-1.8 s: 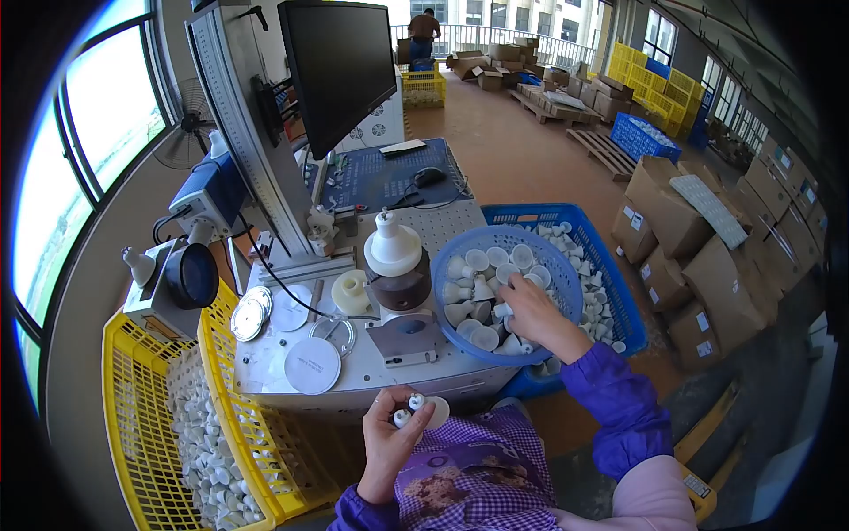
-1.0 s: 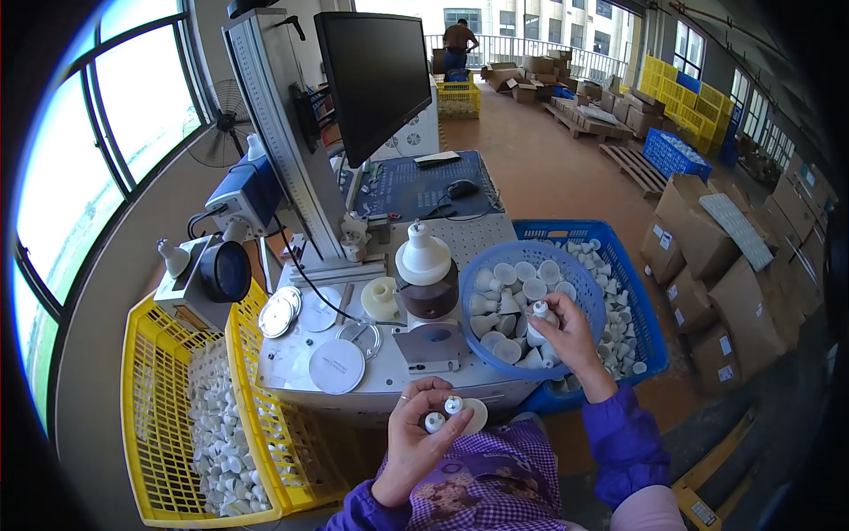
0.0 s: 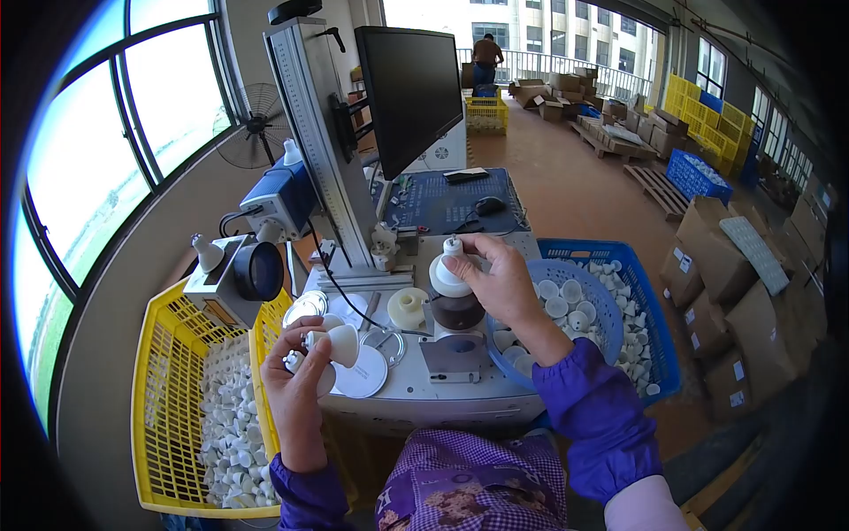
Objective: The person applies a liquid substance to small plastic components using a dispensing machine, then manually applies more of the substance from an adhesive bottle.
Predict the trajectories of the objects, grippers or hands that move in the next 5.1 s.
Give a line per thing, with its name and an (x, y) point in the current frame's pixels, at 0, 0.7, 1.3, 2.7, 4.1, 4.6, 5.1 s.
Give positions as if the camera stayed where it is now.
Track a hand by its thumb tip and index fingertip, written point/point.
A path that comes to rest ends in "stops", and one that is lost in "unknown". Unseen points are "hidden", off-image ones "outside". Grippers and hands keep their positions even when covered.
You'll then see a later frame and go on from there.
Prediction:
white plastic lamp cup: (452, 263) (452, 261) (452, 261) (449, 253) (421, 373) (428, 390) (446, 409)
white plastic lamp cup: hidden hidden hidden (531, 279) (454, 264) stops
left hand: (325, 343)/(322, 339) (247, 426)/(243, 429) (239, 424)/(230, 420) (467, 257)/(449, 235) (424, 369)/(424, 360) (431, 385)/(430, 376) (446, 400)/(450, 398)
right hand: (445, 261)/(452, 243) (499, 252)/(502, 235) (562, 343)/(565, 325) (538, 277)/(536, 261) (460, 257)/(441, 247) (508, 245)/(498, 225) (582, 340)/(572, 328)

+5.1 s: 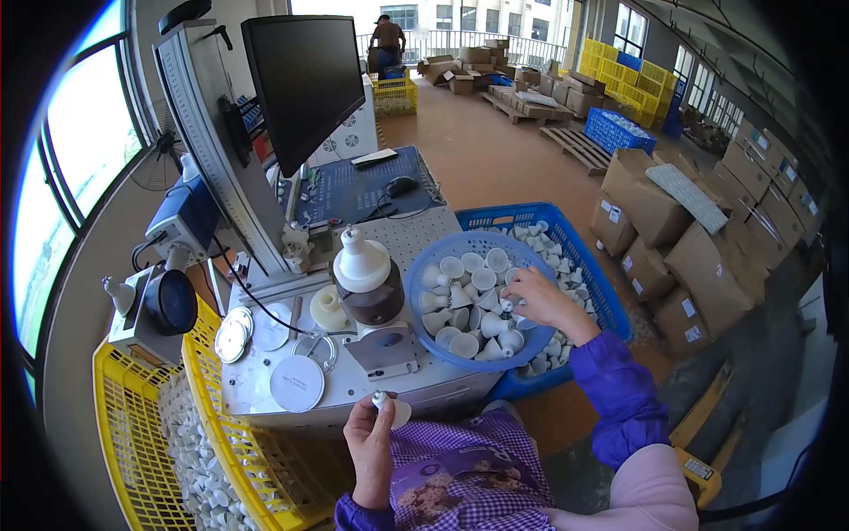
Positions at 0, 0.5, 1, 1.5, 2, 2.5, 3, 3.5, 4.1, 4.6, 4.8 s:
white plastic lamp cup: (390, 408) (402, 416) (401, 415) (340, 252) (318, 378) (362, 400) (388, 428) (391, 433) (398, 438) (354, 270) (326, 266)
white plastic lamp cup: (357, 252) (357, 252) (357, 252) (356, 250) (333, 364) (381, 390) (412, 419) (418, 425) (431, 428) (390, 262) (367, 257)
white plastic lamp cup: (509, 304) (500, 288) (487, 308) (430, 253) (360, 254) (361, 252) (357, 253) (357, 253) (357, 253) (354, 245) hidden
white plastic lamp cup: hidden hidden hidden hidden hidden hidden hidden (470, 319) (478, 308) (467, 290) (428, 255)
left hand: (385, 400)/(389, 396) (399, 408)/(404, 406) (411, 406)/(405, 404) (358, 251)/(332, 235) (323, 366)/(315, 358) (372, 394)/(366, 387) (408, 418)/(402, 413) (415, 423)/(408, 417) (429, 428)/(423, 418) (382, 259)/(371, 249) (359, 252)/(352, 241)
right hand: (518, 309)/(504, 298) (496, 287)/(495, 274) (482, 308)/(481, 293) (425, 251)/(423, 234) (345, 255)/(353, 233) (356, 263)/(365, 234) (503, 328)/(504, 312) (474, 322)/(472, 308) (479, 306)/(481, 295) (468, 289)/(460, 270) (427, 252)/(423, 236)

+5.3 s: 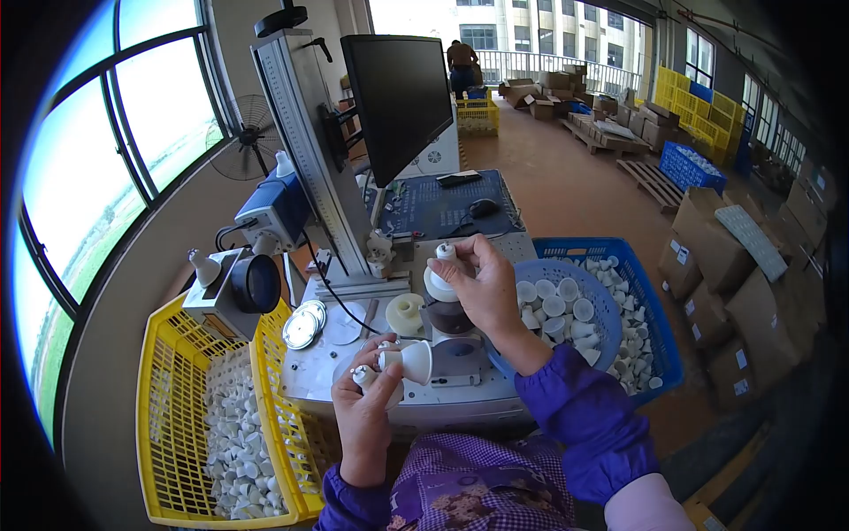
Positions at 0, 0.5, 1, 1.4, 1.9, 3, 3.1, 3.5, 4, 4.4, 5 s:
white plastic lamp cup: (373, 382) (294, 421) hidden hidden hidden hidden hidden hidden hidden hidden hidden
white plastic lamp cup: (407, 360) (311, 396) hidden hidden hidden hidden hidden hidden hidden hidden hidden
white plastic lamp cup: (444, 268) (443, 268) (443, 267) (443, 267) (443, 267) (419, 259) (398, 276) (398, 330) (425, 355) (432, 389) (445, 400)
white plastic lamp cup: hidden hidden hidden (579, 354) (574, 346) (496, 264) (464, 259) (448, 267) stops
left hand: (396, 368)/(393, 351) (302, 404)/(299, 391) (233, 435)/(228, 433) (256, 423)/(243, 413) (384, 426)/(378, 414) (432, 257)/(419, 247) (402, 273)/(395, 263) (397, 326)/(389, 312) (427, 353)/(418, 338) (439, 381)/(434, 371) unknown
right hand: (430, 262)/(448, 256) (431, 262)/(450, 258) (538, 266)/(538, 258) (582, 363)/(572, 352) (572, 352)/(570, 342) (497, 261)/(498, 247) (464, 257)/(467, 241) (441, 266)/(446, 250) (449, 267)/(458, 243) (569, 358)/(564, 351) (567, 380)/(556, 365)

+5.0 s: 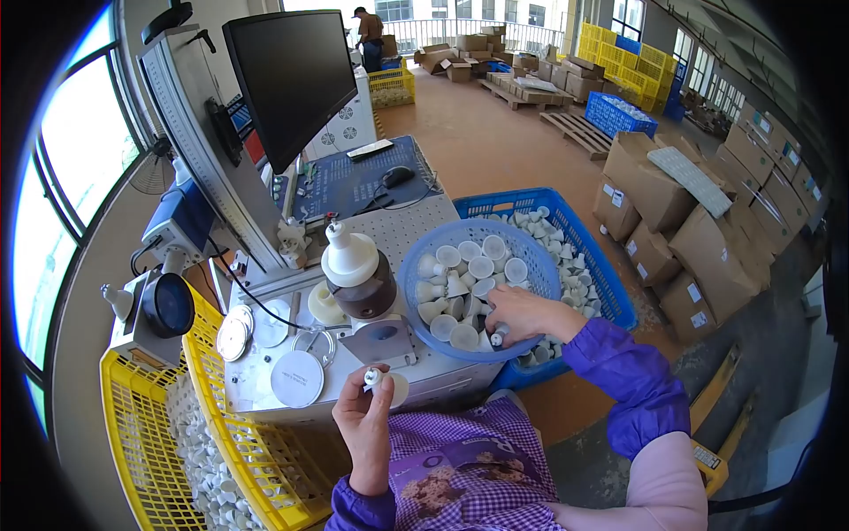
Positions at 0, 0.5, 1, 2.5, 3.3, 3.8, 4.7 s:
white plastic lamp cup: (380, 388) (393, 396) (325, 325) (337, 373) (370, 415) (380, 419) (343, 251)
white plastic lamp cup: (346, 248) (346, 248) (346, 248) (356, 360) (393, 398) (404, 402) (372, 249)
white plastic lamp cup: (499, 333) (485, 305) (470, 293) (349, 249) (345, 247) (345, 247) hidden
white plastic lamp cup: hidden hidden hidden hidden hidden (513, 316) (456, 258)
right hand: (509, 344)/(494, 331) (484, 307)/(473, 292) (467, 298)/(460, 279) (334, 254)/(340, 231) (496, 331)/(493, 315) (514, 321)/(514, 304) (460, 252)/(457, 237)

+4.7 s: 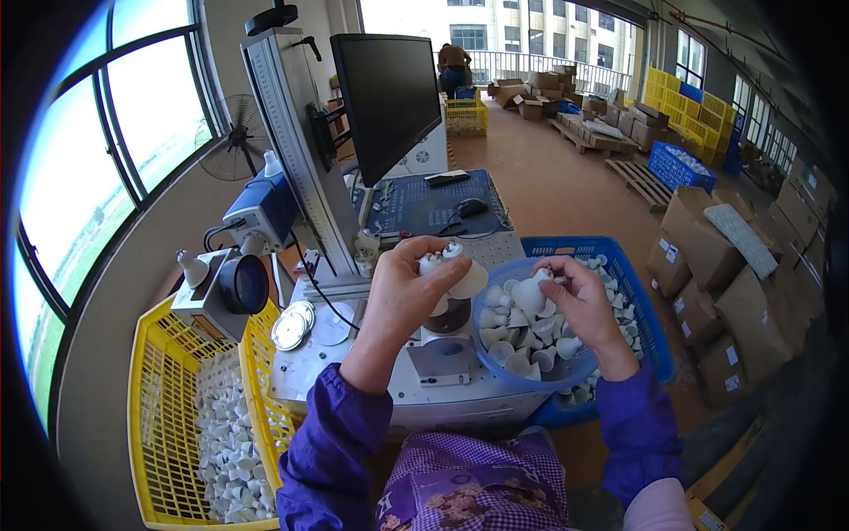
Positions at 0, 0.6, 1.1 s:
white plastic lamp cup: (430, 268) (238, 399) hidden
white plastic lamp cup: (463, 271) (255, 372) hidden
white plastic lamp cup: (532, 289) (434, 266) (434, 266)
left hand: (465, 261)/(451, 253) (242, 374)/(240, 365) (234, 438)/(231, 441)
right hand: (537, 285)/(535, 272) (428, 262)/(429, 245) (428, 263)/(433, 242)

